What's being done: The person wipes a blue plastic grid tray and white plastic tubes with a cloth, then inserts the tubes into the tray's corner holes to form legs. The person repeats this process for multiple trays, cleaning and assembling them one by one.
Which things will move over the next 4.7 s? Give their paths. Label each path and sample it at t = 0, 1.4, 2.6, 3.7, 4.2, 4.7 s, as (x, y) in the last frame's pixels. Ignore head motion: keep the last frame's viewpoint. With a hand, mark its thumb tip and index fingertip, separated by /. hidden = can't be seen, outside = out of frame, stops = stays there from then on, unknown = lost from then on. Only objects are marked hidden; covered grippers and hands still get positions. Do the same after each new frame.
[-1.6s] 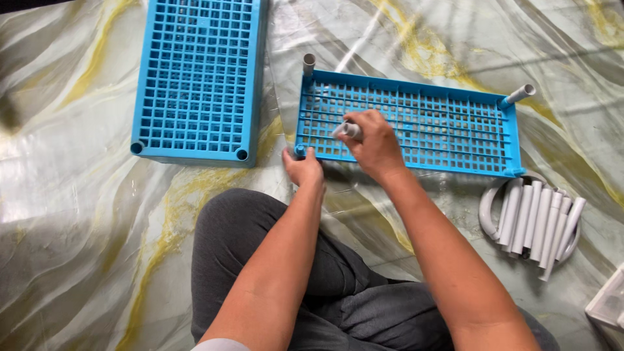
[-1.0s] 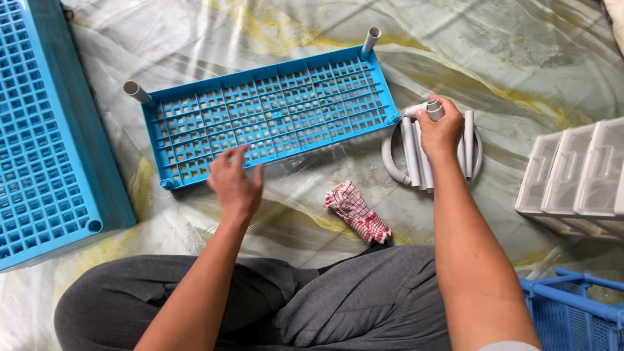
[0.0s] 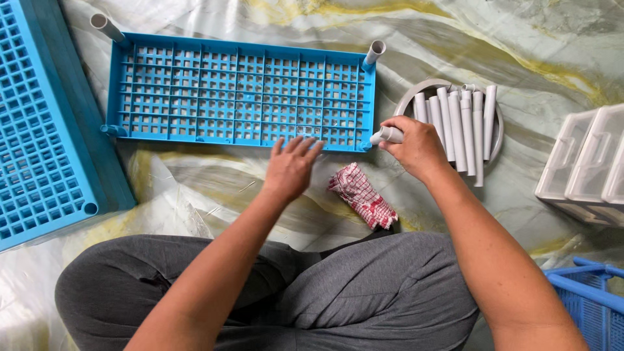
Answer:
blue plastic grid tray: (244, 96) (244, 96) (228, 127) (230, 113) stops
white plastic tube: (384, 137) (369, 146) (374, 40) stops
white plastic tube: (395, 136) (379, 146) (301, 162) (227, 203) (230, 203) (249, 182)
left hand: (306, 160)/(320, 140) (324, 174)/(339, 144) (167, 172)/(168, 168) (206, 162)/(236, 166) (206, 164)/(236, 168) (246, 203)/(244, 183)
right hand: (380, 144)/(383, 124) (370, 160)/(372, 140) (310, 170)/(309, 152) (239, 207)/(228, 190) (242, 208)/(236, 192) (273, 181)/(280, 161)

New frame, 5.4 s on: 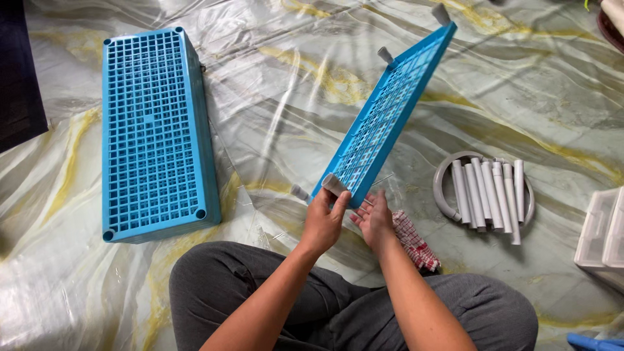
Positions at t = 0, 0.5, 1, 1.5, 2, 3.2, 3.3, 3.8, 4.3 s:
blue plastic grid tray: (387, 117) (368, 108) (344, 126) (341, 127) (337, 125) (343, 123) (346, 126) (351, 139) (353, 140)
red and white checkered cloth: (413, 242) (413, 242) (413, 242) (413, 242) (393, 221) (358, 193) (324, 202) (346, 185) (385, 164)
left hand: (348, 193)/(347, 192) (304, 177)/(318, 186) (278, 206)/(295, 204) (289, 208)/(288, 203) (294, 209)/(294, 207) (288, 207)/(298, 208) (298, 212)/(306, 214) (307, 202)/(305, 195) (311, 193)/(311, 187)
right hand: (383, 191)/(361, 194) (380, 183)/(370, 185) (377, 189)/(372, 190) (367, 191)/(382, 185) (394, 231)/(408, 213) (350, 209)/(358, 187) (327, 222)/(325, 197) (339, 200)/(347, 178) (380, 158)/(396, 144)

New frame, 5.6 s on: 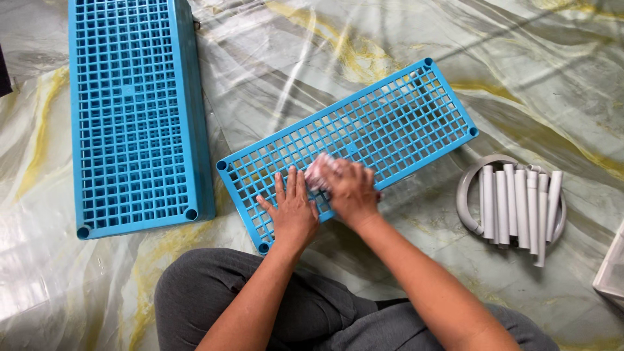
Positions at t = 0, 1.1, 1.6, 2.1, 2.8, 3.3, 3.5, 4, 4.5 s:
blue plastic grid tray: (349, 150) (345, 152) (345, 152) (353, 148) (387, 135) (348, 119) (344, 118) (345, 101) (351, 101)
red and white checkered cloth: (323, 172) (425, 72) (324, 174) (388, 172) (374, 181) (383, 159) (356, 175) (412, 200) (402, 210)
left hand: (310, 205)/(299, 173) (340, 212)/(312, 170) (314, 196)/(304, 170) (260, 199)/(247, 200) (281, 190)/(256, 179) (303, 218)/(293, 208) (310, 223)/(311, 211) (287, 197)/(293, 199) (304, 204)/(300, 206)
right hand: (332, 183)/(320, 162) (426, 92)/(433, 67) (330, 191)/(327, 167) (380, 174)/(402, 159) (373, 202)/(382, 177) (386, 177)/(392, 150) (356, 199)/(360, 172) (409, 193)/(414, 188) (385, 208)/(394, 197)

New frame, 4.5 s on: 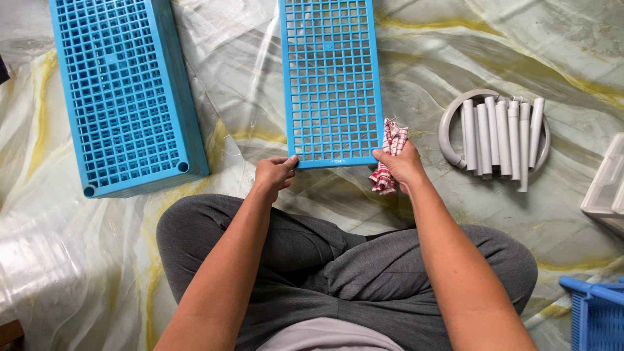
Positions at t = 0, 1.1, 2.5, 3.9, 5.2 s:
red and white checkered cloth: (390, 154) (387, 132) (468, 134) (360, 171) (322, 217)
white plastic tube: hidden hidden (492, 120) (322, 189) (324, 183)
left hand: (296, 157)/(294, 162) (307, 158)/(289, 128) (335, 158)/(338, 145) (318, 182)/(327, 173) (318, 176)/(332, 169)
right hand: (374, 153)/(382, 143) (380, 139)/(401, 118) (461, 137)/(492, 131) (357, 186)/(365, 162) (325, 230)/(323, 209)

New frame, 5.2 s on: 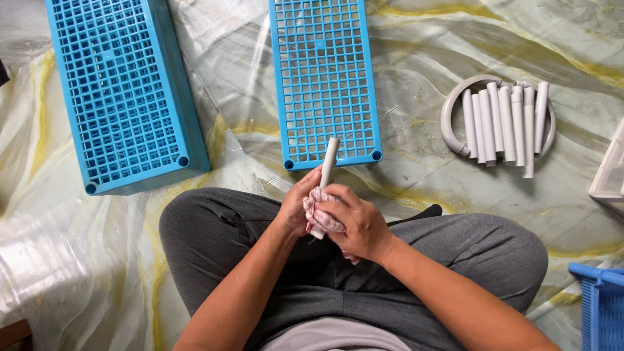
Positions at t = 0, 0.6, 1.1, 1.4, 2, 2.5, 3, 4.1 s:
red and white checkered cloth: (323, 214) (346, 184) (351, 166) (326, 207) (376, 162) (366, 157) (352, 177) (350, 182)
white plastic tube: (325, 179) (332, 190) (328, 198) (326, 184) (335, 193) (338, 195) (333, 195) (332, 195)
left hand: (318, 172)/(333, 164) (327, 177)/(338, 165) (327, 179)/(339, 171) (320, 171)/(329, 159) (334, 183)/(343, 168) (337, 186)/(346, 172) (332, 182)/(343, 170) (330, 181)/(343, 172)
right hand: (326, 227)/(323, 206) (341, 188)/(339, 161) (345, 181)/(345, 150) (324, 216)/(319, 191) (370, 148)/(378, 132) (352, 167)/(359, 148) (347, 182)/(347, 163) (347, 187)/(346, 166)

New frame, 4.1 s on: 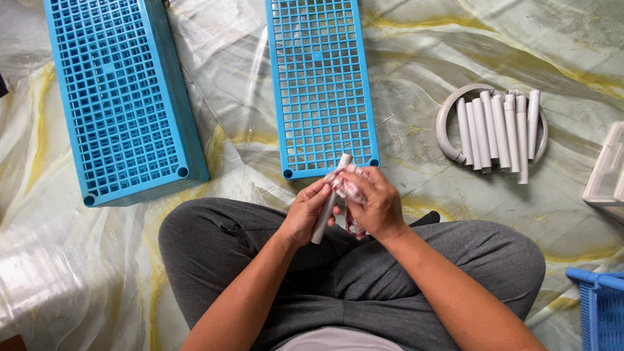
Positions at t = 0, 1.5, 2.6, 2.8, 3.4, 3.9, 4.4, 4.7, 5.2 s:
red and white checkered cloth: (349, 186) (321, 215) (360, 198) (360, 197) (349, 186) (354, 189) (343, 188) (322, 238) (331, 210)
white plastic tube: (331, 199) (311, 184) (345, 204) (343, 203) (334, 195) (331, 197) (331, 196) (313, 183) (325, 191)
left hand: (328, 185)/(342, 176) (301, 169)/(314, 165) (346, 205)/(345, 179) (342, 199)/(348, 173) (332, 190)/(340, 175) (331, 190)/(340, 176) (325, 182)/(341, 180) (304, 171)/(317, 161) (316, 177)/(330, 173)
right hand: (345, 191)/(345, 170) (317, 228)/(315, 202) (354, 169)/(349, 164) (359, 167)/(349, 165) (342, 186)/(344, 168) (349, 188)/(349, 168) (338, 196)/(335, 171) (315, 242)/(310, 222) (324, 214)/(319, 197)

